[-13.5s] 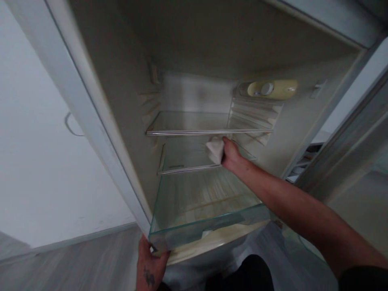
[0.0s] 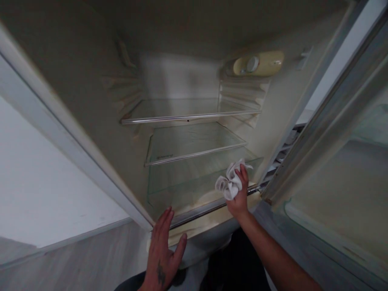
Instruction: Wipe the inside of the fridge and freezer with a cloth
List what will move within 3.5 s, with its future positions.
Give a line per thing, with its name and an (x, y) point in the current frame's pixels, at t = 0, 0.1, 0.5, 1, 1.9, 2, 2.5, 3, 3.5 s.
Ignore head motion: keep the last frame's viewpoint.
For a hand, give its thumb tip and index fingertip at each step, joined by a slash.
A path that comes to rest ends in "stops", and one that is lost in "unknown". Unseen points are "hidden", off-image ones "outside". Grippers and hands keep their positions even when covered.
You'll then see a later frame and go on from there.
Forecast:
white cleaning cloth: (230, 181) (227, 177) (219, 164) (238, 154) (252, 157) (255, 158) (247, 153) (242, 161) (198, 167)
clear green-tinted crisper drawer: (199, 174) (197, 168) (195, 157) stops
left hand: (181, 235)/(172, 214) (184, 228)/(174, 208) (187, 210)/(178, 190) (189, 229)/(190, 209) (195, 231)/(191, 210) stops
right hand: (226, 185)/(234, 169) (225, 182)/(231, 167) (216, 171)/(221, 155) (230, 163)/(236, 153) unknown

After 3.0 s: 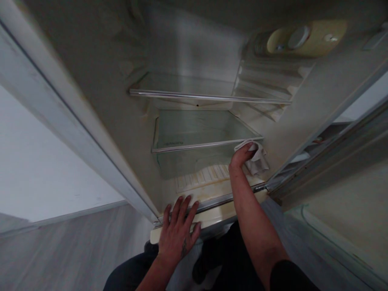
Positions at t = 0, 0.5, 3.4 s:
white cleaning cloth: (255, 157) (208, 159) hidden
left hand: (201, 224)/(198, 202) (199, 222)/(197, 203) (334, 210)/(386, 194)
right hand: (253, 144)/(256, 144) (186, 175)/(185, 164) unknown

